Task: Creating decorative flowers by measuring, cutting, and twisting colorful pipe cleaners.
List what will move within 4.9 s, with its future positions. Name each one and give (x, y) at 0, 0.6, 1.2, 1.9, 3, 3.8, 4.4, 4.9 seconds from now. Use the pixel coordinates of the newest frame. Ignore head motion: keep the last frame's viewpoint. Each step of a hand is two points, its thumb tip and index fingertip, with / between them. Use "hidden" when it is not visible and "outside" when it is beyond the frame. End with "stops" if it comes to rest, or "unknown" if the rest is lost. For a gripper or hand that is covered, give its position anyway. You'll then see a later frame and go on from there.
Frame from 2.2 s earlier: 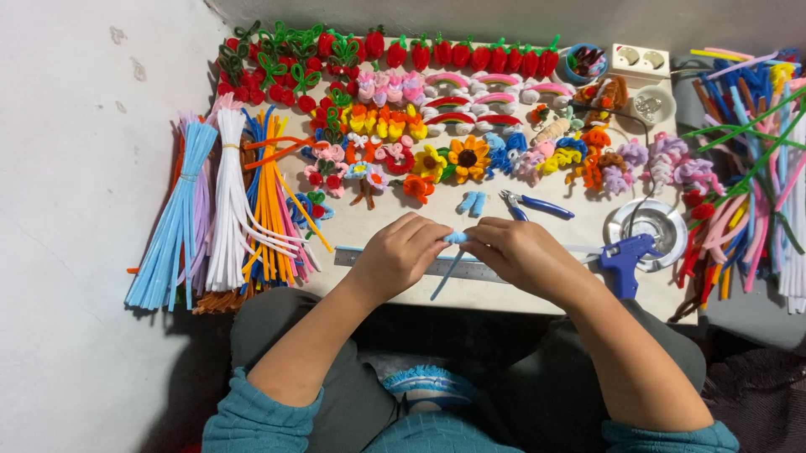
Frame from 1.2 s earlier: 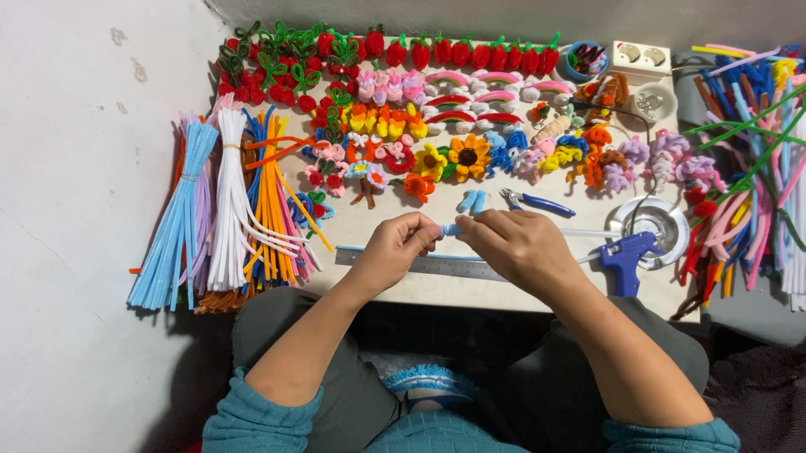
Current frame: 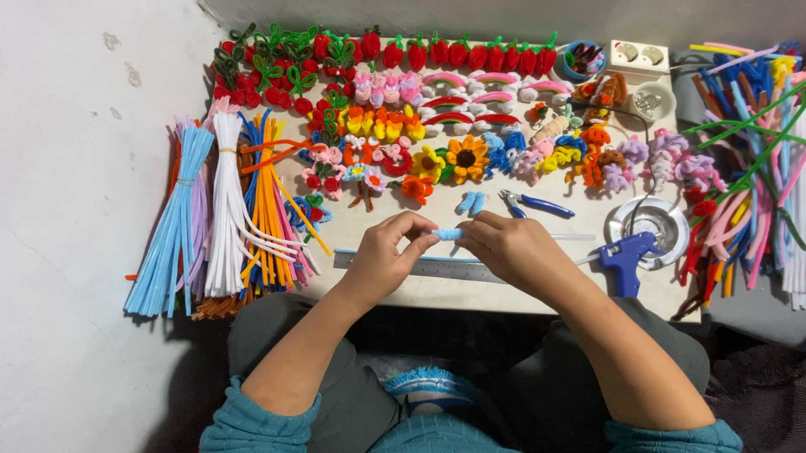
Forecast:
light blue pipe cleaner coil: (447, 234) (448, 231) (450, 228) (448, 231) (444, 239) (454, 231) (436, 240) (435, 250)
translucent glue stick: (510, 235) (479, 232) (480, 233) (479, 236) (475, 246) (484, 246) (479, 243) (493, 264)
left hand: (438, 235)/(437, 230) (434, 229)/(439, 225) (437, 238)/(443, 219) (438, 237)/(444, 220) (429, 237)/(431, 233) (429, 234)/(431, 215) (427, 246)/(424, 244) (429, 245)/(409, 265)
right hand: (462, 239)/(461, 237) (460, 236)/(455, 234) (466, 238)/(462, 239) (467, 239)/(464, 247) (464, 249)/(473, 265) (463, 247)/(479, 278) (456, 251)/(448, 237) (448, 261)/(453, 246)

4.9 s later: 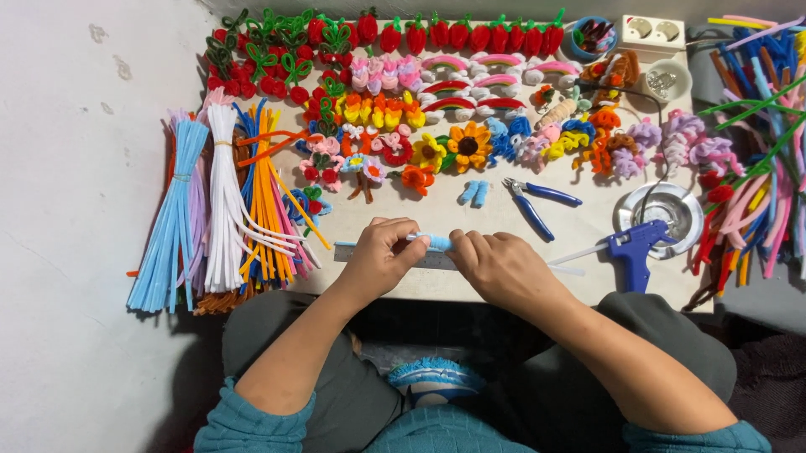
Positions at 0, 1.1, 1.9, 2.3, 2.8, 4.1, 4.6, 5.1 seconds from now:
light blue pipe cleaner coil: (436, 243) (422, 261) (430, 236) (432, 203) (461, 195) (468, 263) (468, 266) (465, 210)
translucent glue stick: (496, 257) (472, 265) (474, 250) (455, 226) (439, 227) (437, 270) (435, 270) (460, 265)
left hand: (430, 237)/(409, 258) (415, 257)/(404, 268) (427, 226)/(414, 251) (403, 191)/(416, 222) (439, 240)/(438, 252) (428, 271)/(422, 286) (420, 269)/(414, 287) (452, 259)/(440, 258)
right hand: (449, 254)/(454, 239) (434, 267)/(441, 266) (442, 241)/(439, 236) (441, 219)/(437, 213) (452, 209)/(475, 179) (450, 275)/(448, 268) (453, 276)/(448, 265) (456, 228)/(451, 239)

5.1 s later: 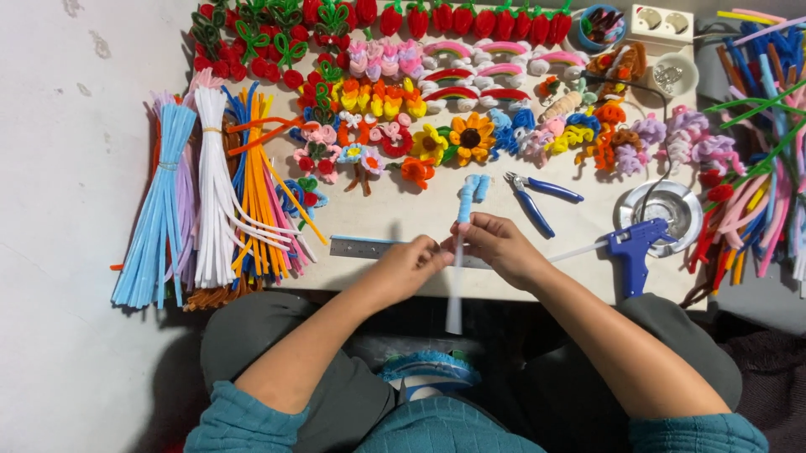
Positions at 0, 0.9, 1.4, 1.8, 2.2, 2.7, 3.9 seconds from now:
light blue pipe cleaner coil: (465, 205) (440, 242) (444, 225) (439, 219) (444, 223) (452, 228) (453, 235)
translucent glue stick: (458, 262) (469, 247) (477, 236) (468, 237) (485, 243) (479, 240) (497, 251)
left hand: (450, 256)/(438, 254) (455, 248)/(458, 239) (426, 216)/(427, 205) (425, 205)/(417, 194) (436, 209)/(433, 204) (439, 218)/(440, 216) (435, 224)/(432, 228)
right hand: (455, 224)/(450, 235) (477, 251)/(470, 246) (480, 242)/(477, 238) (464, 240)/(461, 237) (451, 233)/(449, 228) (439, 232)/(442, 216) (448, 239)/(446, 229)

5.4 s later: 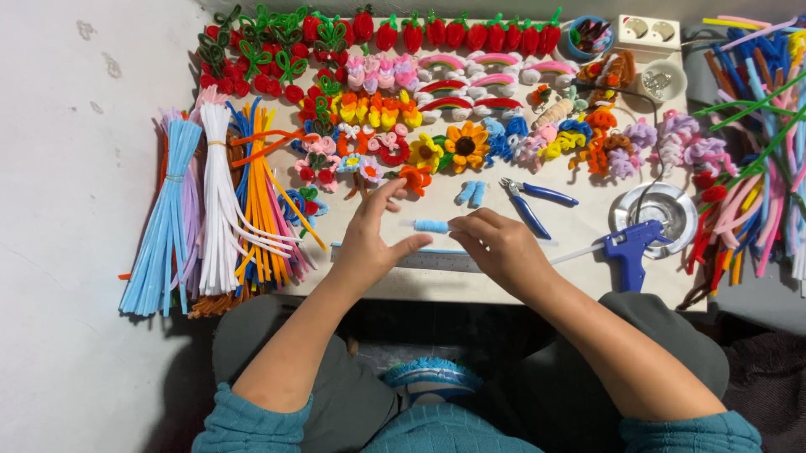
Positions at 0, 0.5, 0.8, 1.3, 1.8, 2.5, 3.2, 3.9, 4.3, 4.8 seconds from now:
light blue pipe cleaner coil: (431, 226) (427, 244) (434, 235) (443, 236) (442, 241) (441, 244) (439, 246) stops
translucent glue stick: (469, 230) (480, 243) (481, 238) (487, 241) (485, 248) (481, 253) (483, 253) (441, 248) (460, 249) (460, 250)
left hand: (433, 240)/(403, 184) (444, 249)/(444, 238) (426, 243)/(422, 220) (429, 239)/(427, 231) (430, 246)/(427, 236) (431, 247)/(428, 234) (431, 249)/(427, 238) (423, 248)/(420, 239) (404, 242)/(399, 231) (411, 246)/(407, 236)
right hand: (454, 231)/(448, 224) (456, 247)/(457, 242) (464, 243)/(463, 237) (454, 243)/(452, 232) (449, 247)/(448, 236) (447, 249)/(448, 244) (445, 252)/(443, 243) (436, 251)/(436, 244) (448, 249)/(446, 241) (441, 253)/(439, 236)

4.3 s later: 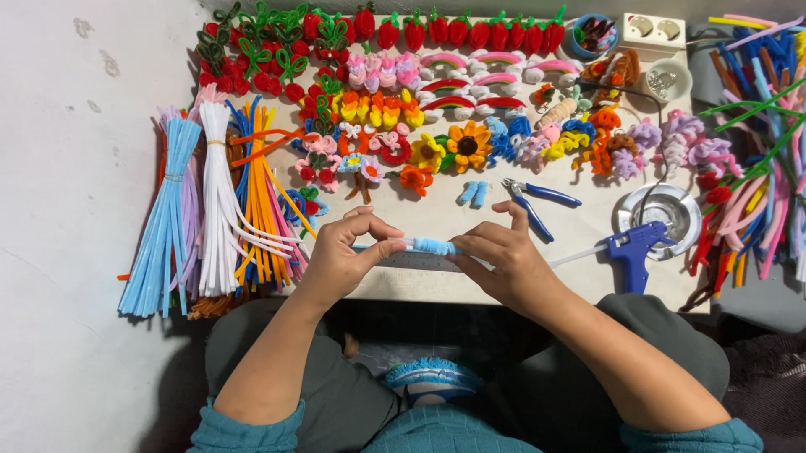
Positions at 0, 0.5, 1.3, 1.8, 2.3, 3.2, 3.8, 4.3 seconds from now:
light blue pipe cleaner coil: (433, 247) (437, 249) (449, 256) (466, 237) (468, 236) (498, 224) (452, 226) (449, 229)
translucent glue stick: (463, 253) (464, 254) (440, 254) (417, 226) (422, 228) (394, 231) stops
left hand: (407, 246)/(401, 235) (414, 250)/(410, 239) (422, 253)/(420, 244) (363, 220)/(359, 210) (405, 224)/(371, 171) (440, 246)/(435, 226) (445, 234)/(446, 222) (451, 232)/(453, 223)
right hand: (451, 253)/(449, 245) (445, 257)/(443, 240) (440, 259)/(443, 253) (462, 243)/(456, 230) (464, 242)/(460, 235) (500, 222)/(485, 203) (462, 231)/(461, 214) (449, 235)/(448, 224)

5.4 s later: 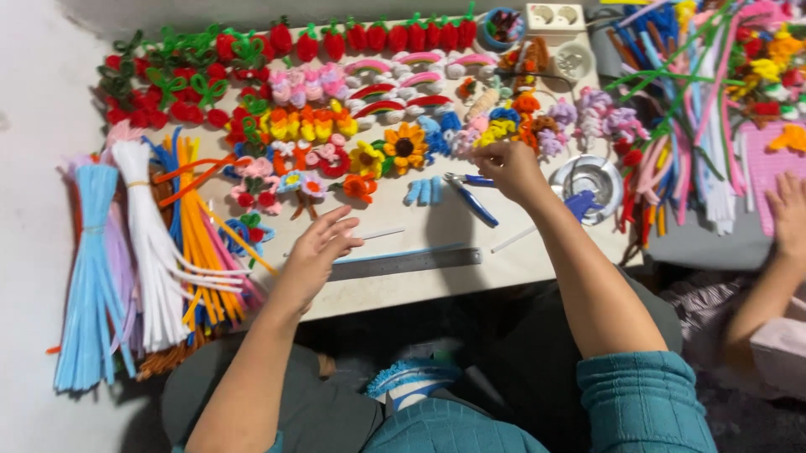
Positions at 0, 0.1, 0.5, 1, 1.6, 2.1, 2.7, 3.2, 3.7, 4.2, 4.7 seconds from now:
black power plug with cord: (508, 73) (508, 73) (508, 73) (510, 68) (516, 51) (555, 6) (547, 13) (541, 18) stops
blue hot glue gun: (581, 205) (581, 205) (581, 205) (581, 205) (581, 205) (581, 205) (581, 205) (581, 205) (581, 205) (581, 205) (559, 205)
left hand: (350, 235)/(346, 207) (329, 231)/(333, 202) (286, 223)/(302, 208) (297, 223)/(316, 211) (314, 224)/(328, 208) (297, 229)/(318, 220) (302, 264)/(321, 252) (308, 270)/(327, 260) (311, 275)/(328, 262) (312, 242)/(330, 232) (320, 232)/(337, 227)
right hand: (481, 163)/(473, 152) (524, 142)/(520, 132) (621, 144)/(616, 148) (534, 75)/(528, 78) (519, 77)/(526, 78) (562, 19)/(574, 24) (546, 5)/(543, 5) (539, 22)/(556, 8) (547, 18)/(550, 13) (544, 16)/outside (551, 239)/(586, 199)

